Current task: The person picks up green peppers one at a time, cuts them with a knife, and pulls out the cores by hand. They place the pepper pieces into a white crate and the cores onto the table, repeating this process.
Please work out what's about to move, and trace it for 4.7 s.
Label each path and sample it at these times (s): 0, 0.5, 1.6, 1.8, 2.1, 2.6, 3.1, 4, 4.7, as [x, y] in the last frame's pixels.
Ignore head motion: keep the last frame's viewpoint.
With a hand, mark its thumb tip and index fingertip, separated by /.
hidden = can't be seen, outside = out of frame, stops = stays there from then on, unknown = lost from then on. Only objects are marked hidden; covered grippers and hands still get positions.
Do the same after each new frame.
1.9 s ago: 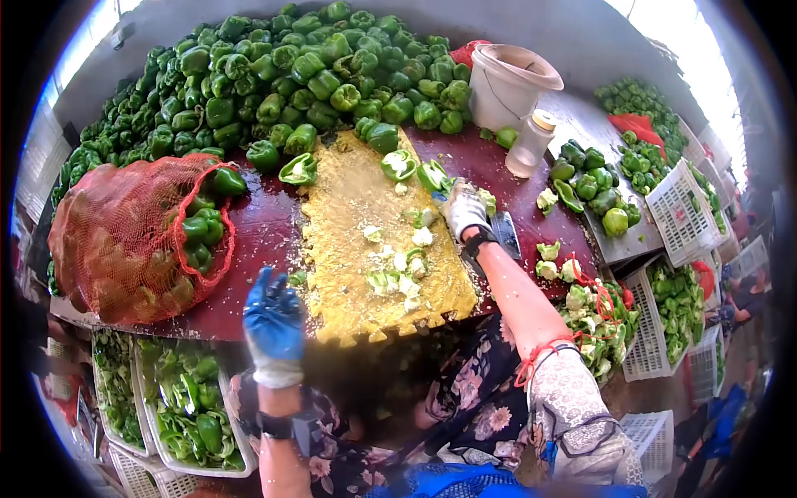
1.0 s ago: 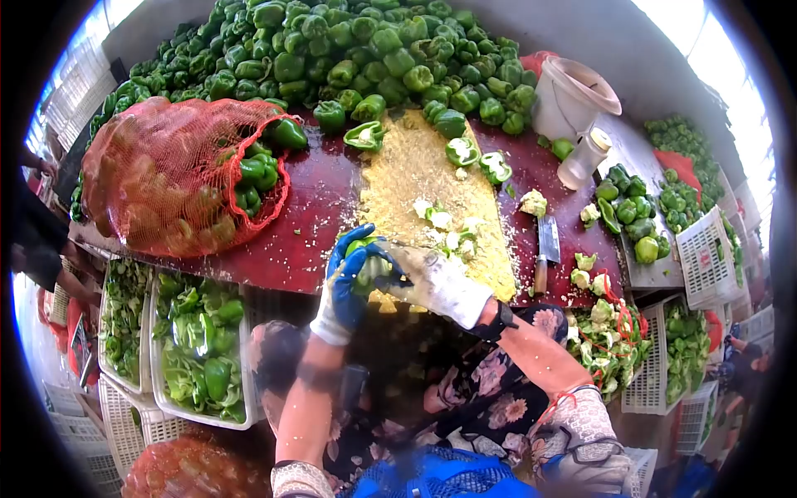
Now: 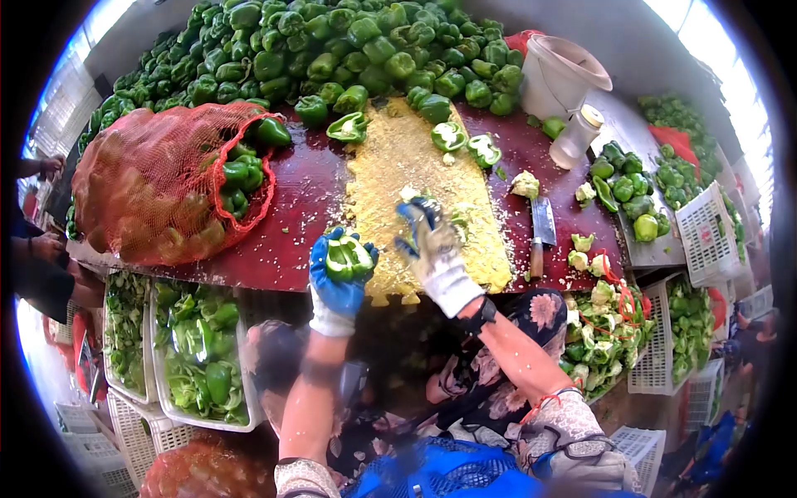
green pepper half: [349, 258] [384, 255] hidden hidden hidden hidden hidden hidden hidden
left hand: [319, 239]/[339, 229] [396, 261]/[378, 228] [181, 365]/[159, 359] [178, 363]/[159, 358] [192, 352]/[167, 337] [206, 329]/[182, 315] [234, 312]/[220, 295] [220, 410]/[216, 407] [245, 423]/[244, 424]
right hand: [408, 229]/[409, 213] [419, 239]/[419, 218] [437, 245]/[445, 226] [441, 244]/[450, 225] [439, 247]/[447, 227] [442, 252]/[451, 232] [440, 250]/[449, 230] [456, 245]/[440, 237] [440, 246]/[433, 233]

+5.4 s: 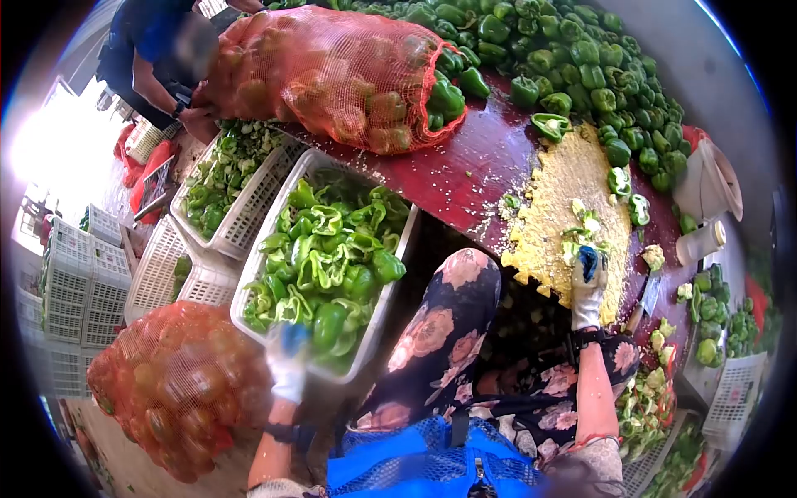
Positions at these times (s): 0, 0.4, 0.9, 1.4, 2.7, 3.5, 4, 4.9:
green pepper half: [619, 181] [619, 181] [619, 181] [619, 181] [599, 205] [598, 181] [580, 211] [572, 224]
left hand: [301, 334]/[291, 323] [389, 256]/[385, 230] [322, 200]/[296, 180] [344, 201]/[333, 179] [562, 204]/[563, 206] [561, 203]/[557, 199] [564, 191]/[576, 197] [575, 214]/[570, 204]
right hand: [576, 263]/[587, 250] [573, 265]/[587, 253] [581, 264]/[593, 252] [576, 261]/[595, 246] [605, 214]/[608, 198] [593, 184]/[612, 167] [598, 202]/[591, 188] [561, 245]/[569, 224]

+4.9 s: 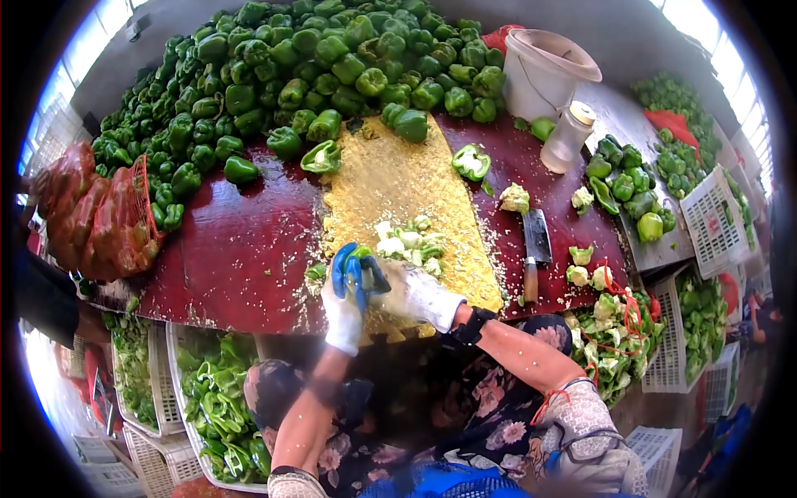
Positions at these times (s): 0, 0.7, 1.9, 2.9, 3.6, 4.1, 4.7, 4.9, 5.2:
green pepper half: [364, 269] [361, 283] [199, 301] hidden hidden hidden hidden hidden hidden
green pepper half: [321, 158] [321, 158] [321, 158] [323, 206] [338, 284] [344, 296] [339, 294] [331, 285] [332, 285]
left hand: [355, 260]/[353, 246] [353, 254]/[369, 246] [333, 287]/[347, 270] [296, 268]/[305, 259] [311, 267]/[318, 249] [328, 263]/[328, 253] [318, 265]/[316, 260] [302, 261]/[315, 253] [309, 258]/[324, 254]
right hand: [368, 295]/[374, 260] [366, 294]/[365, 259] [219, 282]/[224, 271] [317, 210]/[328, 190] [350, 304]/[343, 271] [355, 305]/[341, 268] [350, 306]/[334, 264] [346, 297]/[345, 245] [363, 272]/[346, 256]

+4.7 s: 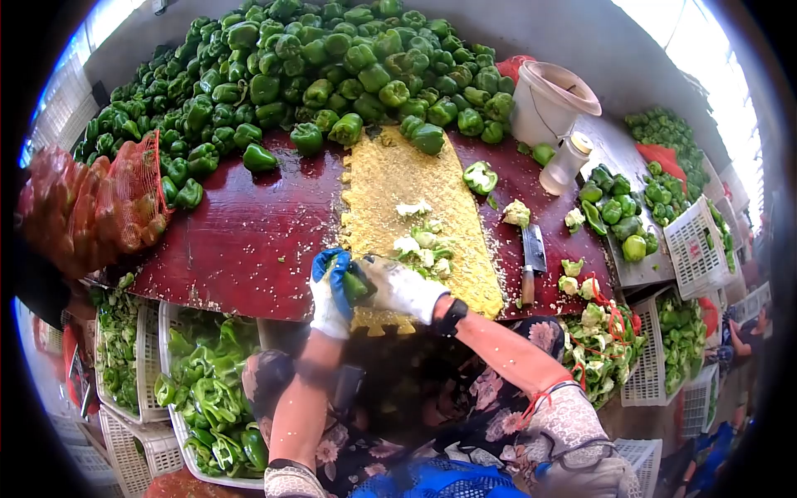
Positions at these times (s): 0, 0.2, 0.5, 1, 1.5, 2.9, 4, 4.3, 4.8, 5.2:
green pepper half: [356, 284] [351, 274] [355, 274] [347, 278] [346, 273] [363, 282] [356, 268] [382, 215] [309, 247] [194, 337]
left hand: [342, 254]/[338, 249] [328, 248]/[340, 242] [336, 245]/[350, 243] [334, 252]/[343, 252] [340, 252]/[337, 252] [355, 251]/[350, 236] [331, 250]/[346, 249] [305, 256]/[313, 245] [318, 266]/[325, 260] [319, 270]/[330, 260]
right hand: [367, 296]/[354, 255] [375, 281]/[373, 236] [390, 261]/[372, 246] [358, 268]/[369, 246] [360, 259]/[375, 243] [379, 289]/[364, 259] [382, 272]/[378, 235] [400, 228]/[399, 219] [319, 247]/[322, 236] [344, 254]/[343, 232]

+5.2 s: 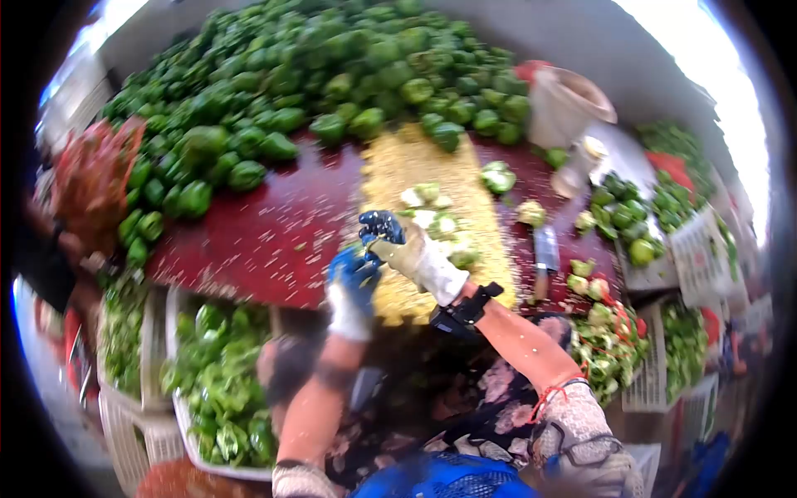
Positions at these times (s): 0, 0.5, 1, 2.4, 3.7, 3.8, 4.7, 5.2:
green pepper half: [498, 177] [499, 176] [434, 206] [405, 237] [413, 253] [417, 252] [450, 217] [254, 298]
left hand: [341, 258]/[351, 248] [371, 254]/[377, 247] [390, 250]/[388, 243] [391, 230]/[398, 228] [409, 248]/[418, 245] [412, 245]/[418, 243] [414, 263]/[401, 238] [388, 257]/[392, 247]
right hand: [370, 241]/[368, 221] [502, 170]/[522, 149] [428, 223]/[436, 177] [413, 238]/[412, 218] [419, 268]/[421, 227] [421, 271]/[421, 225] [441, 231]/[447, 203] [326, 258]/[341, 190]

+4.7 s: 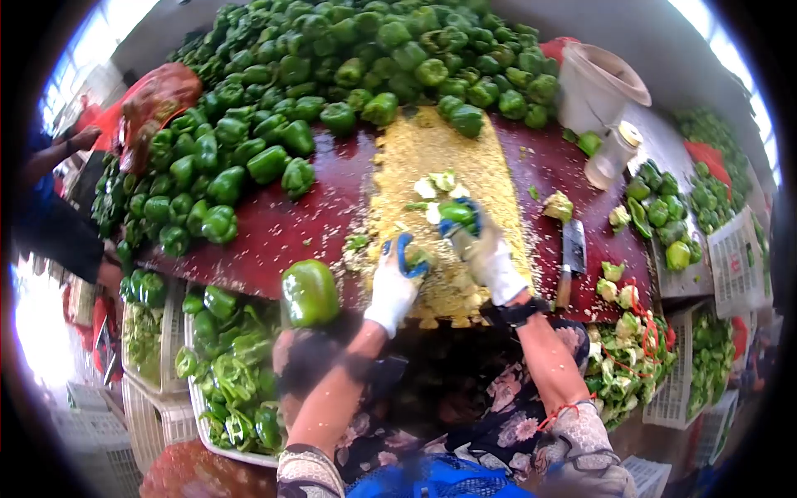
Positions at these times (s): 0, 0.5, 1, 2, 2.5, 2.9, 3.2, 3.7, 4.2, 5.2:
cleaver with wooden handle: [572, 256] [572, 256] [572, 256] [572, 256] [572, 256] [588, 254] [601, 242] [487, 250] [473, 269] [515, 250]
green pepper half: [457, 214] [230, 309] hidden hidden hidden hidden hidden hidden hidden hidden
large green bell pepper: [310, 293] [310, 293] [310, 293] [311, 294] [300, 285] [443, 241] [445, 255] [440, 255] [430, 262] [410, 277]
pile of pale pepper cores: [441, 199] [441, 199] [441, 199] [441, 199] [544, 214] stops
left hand: [421, 263]/[407, 235] [391, 256]/[399, 244] [419, 258]/[416, 244] [326, 294]/[299, 247] [303, 277]/[291, 251] [460, 264]/[444, 218] [466, 283]/[441, 233] [410, 275]/[384, 243] [454, 280]/[405, 231] [401, 249]/[399, 230]
right hand: [448, 229]/[457, 197] [296, 270]/[322, 191] [551, 208]/[556, 185] [435, 207]/[435, 181] [541, 228]/[558, 199] [577, 272]/[589, 245] [590, 261]/[601, 240] [501, 278]/[509, 241] [489, 282]/[479, 264] [432, 308]/[422, 252]

